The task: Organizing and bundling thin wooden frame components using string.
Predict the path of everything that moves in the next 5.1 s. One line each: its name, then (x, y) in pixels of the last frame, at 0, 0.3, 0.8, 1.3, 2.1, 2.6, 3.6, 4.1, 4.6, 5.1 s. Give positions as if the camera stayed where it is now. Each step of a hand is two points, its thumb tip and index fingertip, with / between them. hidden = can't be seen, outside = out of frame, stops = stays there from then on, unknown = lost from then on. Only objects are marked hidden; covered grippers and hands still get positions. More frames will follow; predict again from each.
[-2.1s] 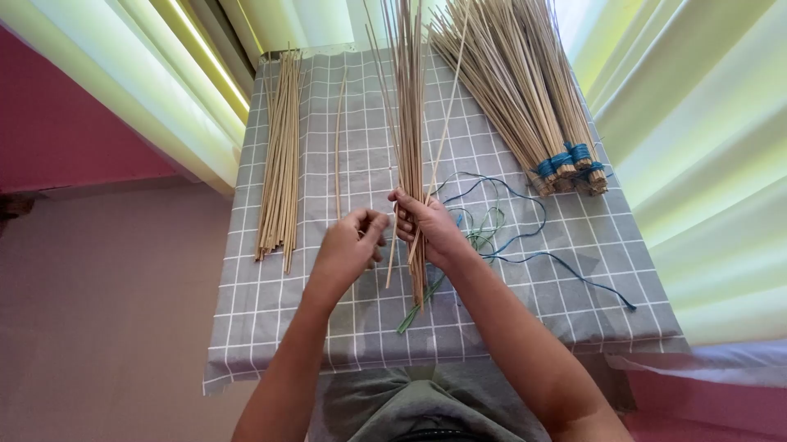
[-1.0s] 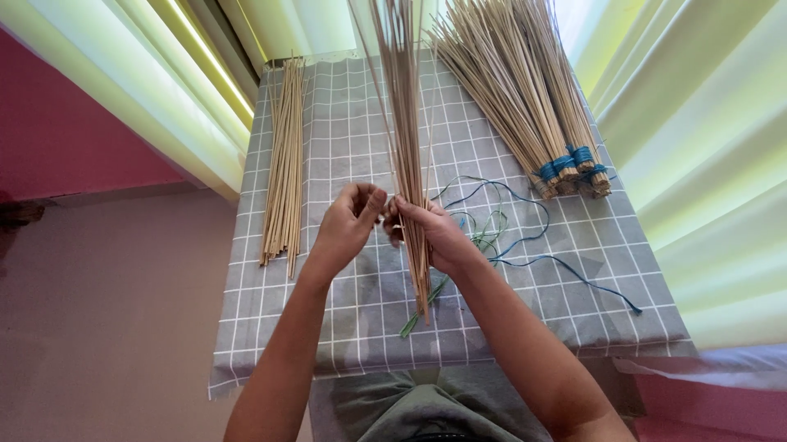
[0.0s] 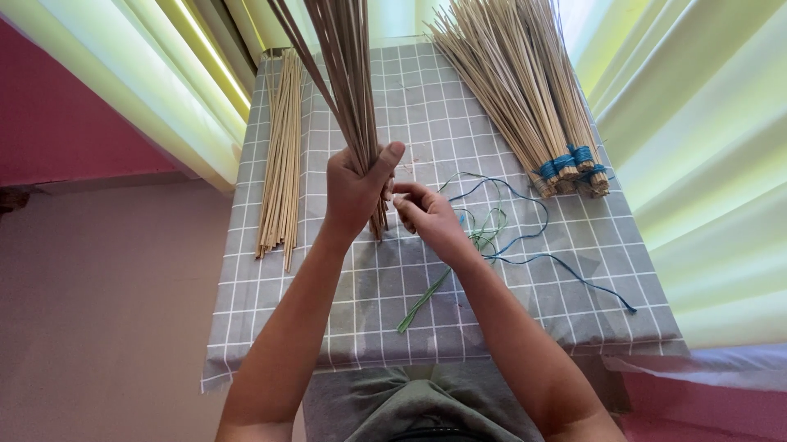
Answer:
bundle of thin wooden sticks: (357, 117) (353, 116) (356, 122) (335, 119) (340, 120) (401, 125) (413, 123) (412, 123) (416, 122) (422, 127)
single thin wooden stick: hidden hidden hidden hidden hidden hidden (297, 179) (373, 147) (374, 147) (385, 131)
left hand: (399, 144)/(391, 171) (396, 154)/(385, 173) (398, 159)/(387, 192) (386, 155)/(384, 196) (392, 160)/(400, 206) (306, 227)/(303, 237) (308, 253)/(309, 256) (376, 256)/(376, 255) (386, 254)/(386, 254) (296, 214)/(296, 217)
right hand: (397, 201)/(390, 191) (376, 234)/(382, 211) (381, 227)/(383, 224) (384, 235)/(382, 223) (388, 233)/(383, 214) (385, 210)/(407, 236) (393, 200)/(404, 229) (384, 207)/(377, 206) (383, 208)/(381, 204) (391, 197)/(388, 211)

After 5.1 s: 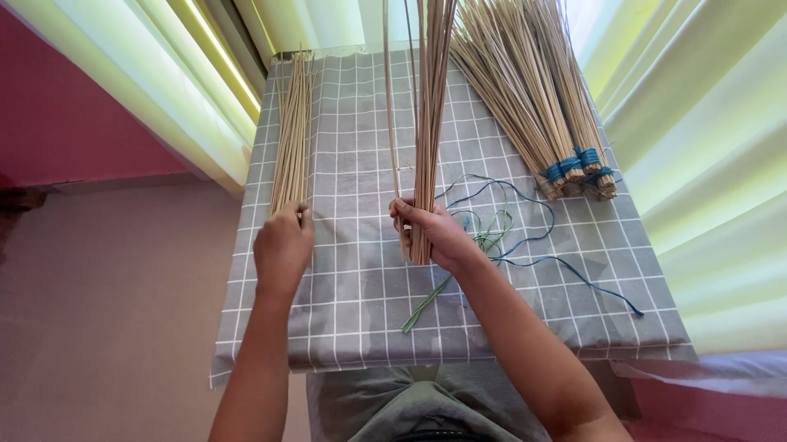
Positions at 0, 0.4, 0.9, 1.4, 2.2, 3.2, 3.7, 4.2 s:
bundle of thin wooden sticks: (429, 129) (430, 126) (429, 127) (435, 129) (435, 127) (342, 118) (373, 108) (384, 121)
single thin wooden stick: (392, 133) (389, 130) (410, 130) hidden hidden hidden hidden hidden
single thin wooden stick: hidden hidden (399, 130) (416, 134) (416, 135) hidden hidden hidden
left hand: (303, 214)/(303, 217) (306, 221)/(300, 227) (393, 231)/(394, 236) (305, 189)/(273, 179) (294, 198)/(271, 192) (376, 131)/(376, 149) (408, 126)/(393, 174) (421, 154)/(407, 190)
right hand: (397, 198)/(394, 211) (400, 194)/(395, 205) (405, 190)/(391, 199) (401, 193)/(396, 212) (403, 193)/(400, 213) (373, 235)/(384, 249) (393, 238)/(395, 221) (404, 249)/(400, 228)

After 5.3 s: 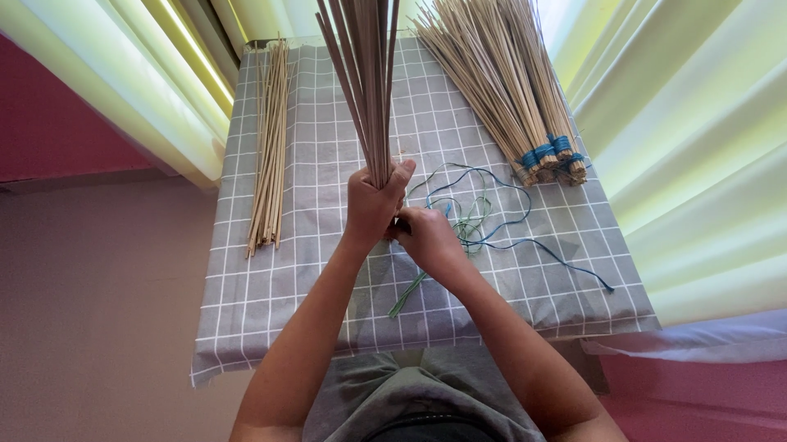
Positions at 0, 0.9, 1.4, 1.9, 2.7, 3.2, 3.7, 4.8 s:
bundle of thin wooden sticks: (373, 120) (210, 138) (315, 147) (236, 228) (246, 299) (243, 319) (251, 315) (240, 322)
blue string: (513, 223) (513, 223) (513, 223) (513, 223) (513, 223) (496, 232) (471, 217) (478, 239)
left hand: (407, 158)/(399, 190) (346, 181)/(344, 225) (373, 242)/(393, 219) (396, 277)/(399, 280) (386, 277)/(388, 282) (379, 283)/(379, 284) (384, 280)/(381, 272) (377, 278)/(365, 283)
right hand: (391, 234)/(390, 230) (389, 251)/(392, 242) (401, 270)/(422, 289) (398, 314)/(422, 328) (459, 220)/(451, 219) (494, 258)/(497, 247) (476, 220)/(469, 221) (440, 291)/(439, 289)

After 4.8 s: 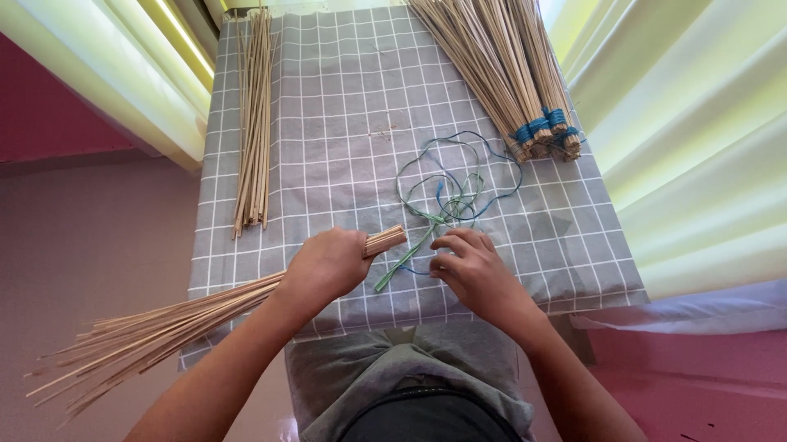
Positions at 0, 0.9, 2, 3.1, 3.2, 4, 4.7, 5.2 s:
bundle of thin wooden sticks: (228, 304) (204, 302) (223, 300) (231, 290) (233, 289) (198, 254) (228, 269) (199, 255)
blue string: (472, 215) (477, 208) (478, 210) (460, 177) (460, 176) (468, 198) (474, 191) (485, 185)
left hand: (369, 257)/(357, 263) (409, 270)/(379, 262) (396, 268)/(388, 259) (404, 273)/(394, 281) (405, 272)/(395, 279) (373, 211)/(365, 223) (401, 225)/(389, 230) (381, 222)/(376, 228)
right hand: (434, 269)/(432, 267) (416, 245)/(413, 243) (417, 259)/(428, 261) (420, 224)/(419, 224) (421, 222)/(420, 224) (421, 239)/(421, 241) (425, 215)/(421, 221) (428, 206)/(420, 208)

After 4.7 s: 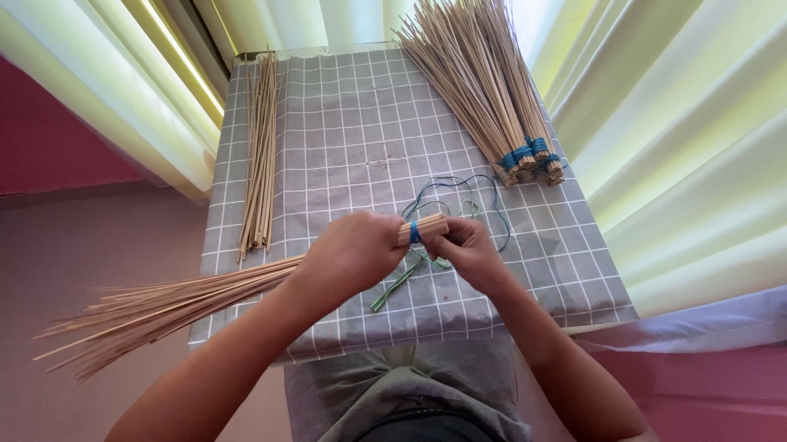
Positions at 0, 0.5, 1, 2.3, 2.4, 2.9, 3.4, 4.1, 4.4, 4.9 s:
bundle of thin wooden sticks: (240, 285) (212, 272) (228, 295) (213, 285) (212, 294) (227, 311) (214, 300) (213, 299) (215, 302) (231, 321)
blue string: (465, 211) (473, 204) (470, 207) (408, 245) (405, 242) (417, 253) (409, 252) (405, 247) (406, 251) (429, 265)
left hand: (400, 244)/(389, 248) (382, 242)/(378, 248) (395, 247)/(385, 258) (364, 228)/(358, 239) (377, 253)/(370, 259) (390, 271)/(383, 279) (382, 265)/(380, 276) (370, 243)/(362, 251) (380, 261)/(374, 269) (403, 277)/(392, 285)
right hand: (423, 235)/(420, 241) (425, 226)/(418, 227) (421, 235)/(413, 236) (412, 257)/(408, 257) (415, 252)/(410, 255) (422, 249)/(413, 252) (420, 250)/(422, 255) (419, 270)/(411, 278) (427, 259)/(422, 261) (436, 243)/(430, 254)

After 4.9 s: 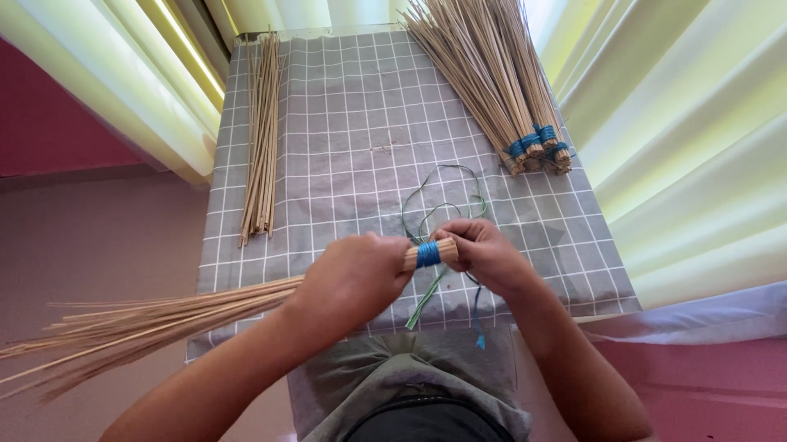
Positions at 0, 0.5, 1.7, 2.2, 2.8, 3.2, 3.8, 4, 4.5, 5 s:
bundle of thin wooden sticks: (228, 307) (217, 290) (231, 310) (217, 294) (222, 310) (230, 319) (318, 333) (326, 338) (338, 343) (338, 342)
blue string: (430, 253) (415, 250) (433, 280) (404, 234) (422, 274) (428, 280) (407, 239) (406, 246) (411, 254) (413, 256)
left hand: (404, 264)/(392, 273) (383, 261)/(379, 271) (399, 294)/(390, 300) (377, 251)/(367, 259) (388, 284)/(382, 294) (403, 293)/(390, 302) (416, 275)/(372, 279) (414, 283)/(370, 287) (425, 290)/(378, 294) (425, 293)/(377, 299)
right hand: (438, 231)/(431, 242) (436, 246)/(431, 248) (441, 240)/(432, 243) (432, 278)/(424, 272) (446, 257)/(439, 266) (436, 250)/(428, 255) (437, 270)/(434, 260) (438, 275)/(433, 270) (441, 269)/(428, 258) (438, 276)/(440, 258)

